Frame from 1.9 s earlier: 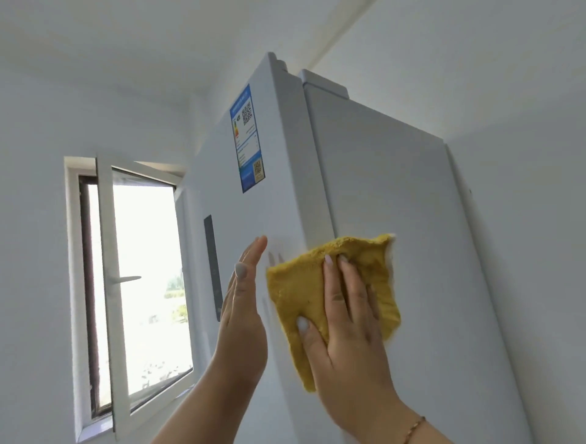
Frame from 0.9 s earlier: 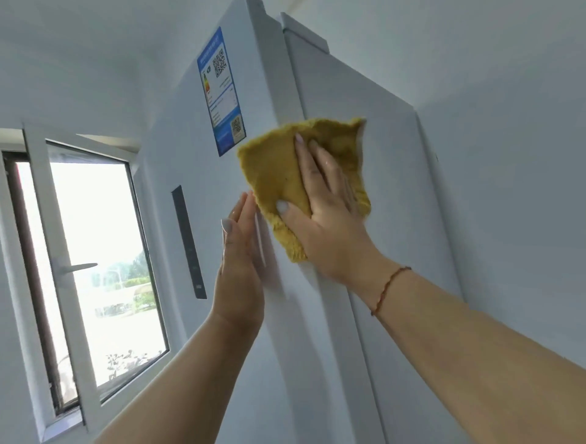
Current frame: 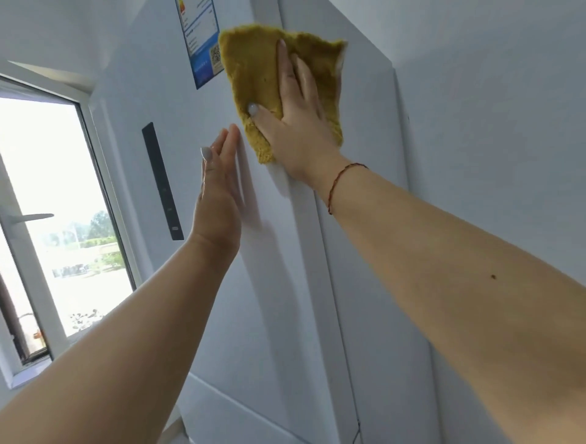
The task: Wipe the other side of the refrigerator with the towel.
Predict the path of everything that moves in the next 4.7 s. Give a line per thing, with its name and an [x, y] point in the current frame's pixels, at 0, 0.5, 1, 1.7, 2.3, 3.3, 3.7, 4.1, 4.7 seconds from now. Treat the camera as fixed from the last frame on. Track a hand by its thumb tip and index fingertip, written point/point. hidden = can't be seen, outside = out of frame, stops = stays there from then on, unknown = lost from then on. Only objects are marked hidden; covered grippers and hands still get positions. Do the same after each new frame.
yellow towel with white trim: [282, 87] [329, 338] outside [335, 334] [358, 427] outside outside outside outside
left hand: [204, 147]/[232, 131] [222, 166]/[239, 145] [279, 342]/[298, 342] [262, 374]/[280, 371] [288, 357]/[305, 357] [298, 340]/[308, 351] [310, 374]/[316, 389] [305, 394]/[317, 410] [304, 412]/[316, 429]
right hand: [252, 101]/[289, 45] [303, 355]/[336, 305] outside/[369, 419] [300, 352]/[337, 303] [321, 438]/[360, 386] outside/[367, 438] outside outside/[359, 419] outside

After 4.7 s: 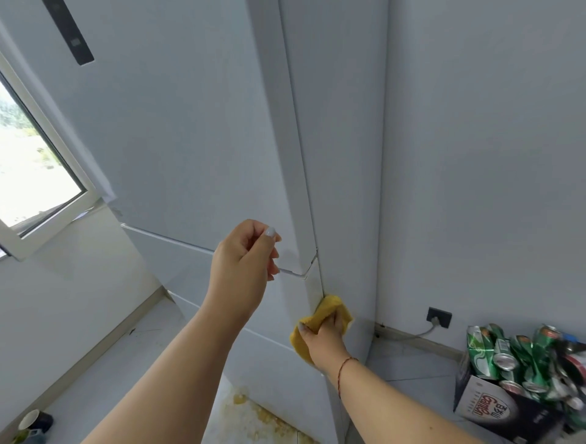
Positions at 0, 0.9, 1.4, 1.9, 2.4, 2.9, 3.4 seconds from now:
yellow towel with white trim: [320, 325] [328, 325] [332, 264] [335, 311] [342, 367] [334, 313] [332, 292]
left hand: [265, 231]/[277, 243] [304, 269]/[312, 280] [311, 267]/[318, 275] [327, 330]/[329, 333] [329, 376]/[334, 379] [324, 348]/[327, 347] [305, 314]/[309, 311]
right hand: [298, 320]/[327, 302] [319, 313]/[329, 297] [314, 295]/[320, 255] [321, 342]/[325, 313] [331, 388]/[332, 367] [316, 340]/[314, 309] [304, 312]/[311, 278]

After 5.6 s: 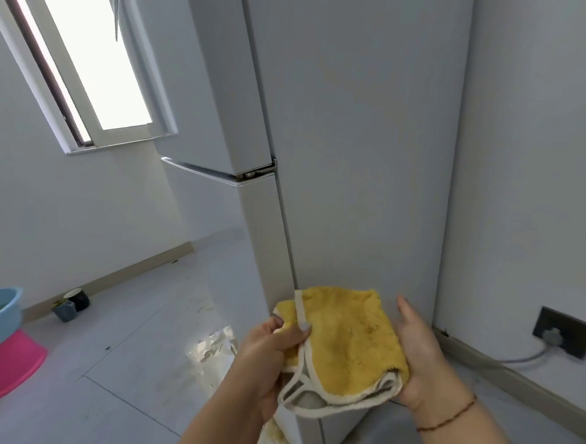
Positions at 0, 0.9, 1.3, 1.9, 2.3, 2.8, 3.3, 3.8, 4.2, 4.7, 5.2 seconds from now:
yellow towel with white trim: [342, 348] [301, 341] [284, 270] [270, 185] [291, 300] [300, 317] [300, 367] [306, 413] [325, 431] outside [300, 438]
left hand: [312, 335]/[315, 327] [240, 341]/[260, 349] [211, 317]/[237, 327] [195, 274]/[224, 284] [218, 292]/[242, 303] [260, 322]/[269, 331] [264, 370]/[290, 373] [271, 402]/[305, 412] [278, 419]/[309, 436] [266, 428]/outside [256, 420]/[285, 440]
right hand: [438, 311]/[380, 322] [333, 305]/[298, 305] [253, 294]/[280, 259] [231, 218]/[253, 177] [263, 322]/[280, 287] [282, 330]/[288, 306] [309, 381]/[302, 349] [315, 411]/[311, 397] [328, 416]/[297, 434] [340, 430]/[315, 424] [327, 429]/[304, 415]

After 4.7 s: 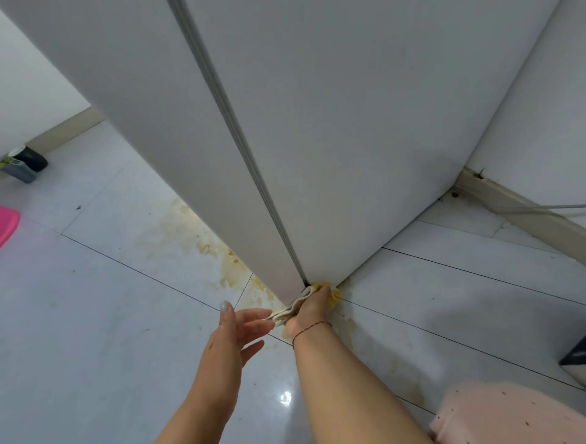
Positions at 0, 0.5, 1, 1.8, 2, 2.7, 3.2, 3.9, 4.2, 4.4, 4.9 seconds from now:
yellow towel with white trim: [307, 298] [282, 293] [262, 265] [103, 37] hidden hidden [328, 295] outside [110, 103] hidden hidden
left hand: [222, 302]/[272, 313] [210, 292]/[255, 308] [169, 248]/[214, 271] outside unknown
right hand: [331, 283]/[301, 278] [314, 284]/[287, 271] [328, 215]/[269, 230] unknown

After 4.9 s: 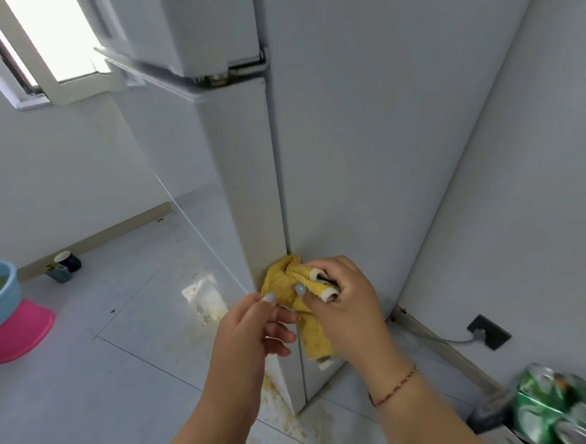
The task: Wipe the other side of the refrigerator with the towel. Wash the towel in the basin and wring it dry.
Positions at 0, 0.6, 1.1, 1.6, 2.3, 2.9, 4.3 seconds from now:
yellow towel with white trim: [300, 298] [327, 278] [190, 276] outside outside outside outside
left hand: [272, 295]/[287, 308] [280, 206]/[286, 254] [99, 191]/[124, 209] outside outside outside outside
right hand: [294, 287]/[294, 273] [297, 231]/[310, 229] [184, 31]/[189, 147] [29, 20]/outside outside outside outside

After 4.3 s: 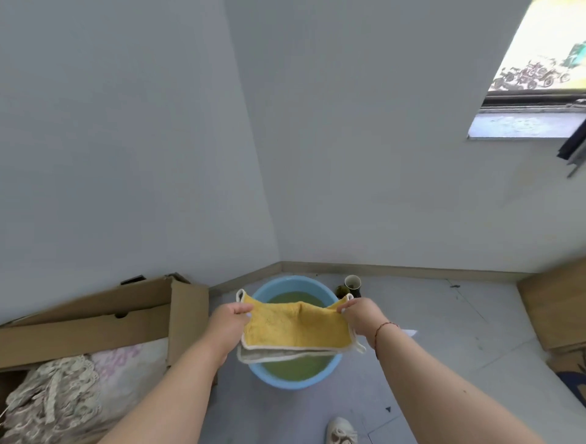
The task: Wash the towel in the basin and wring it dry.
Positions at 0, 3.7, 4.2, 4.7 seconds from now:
yellow towel with white trim: [296, 328] [291, 315] [283, 317] [289, 317]
left hand: [245, 319]/[254, 308] [286, 303]/[289, 305] [283, 304]/[287, 308] [288, 305]/[293, 310]
right hand: [345, 314]/[338, 309] [302, 305]/[308, 309] [288, 313]/[284, 309] [291, 301]/[298, 308]

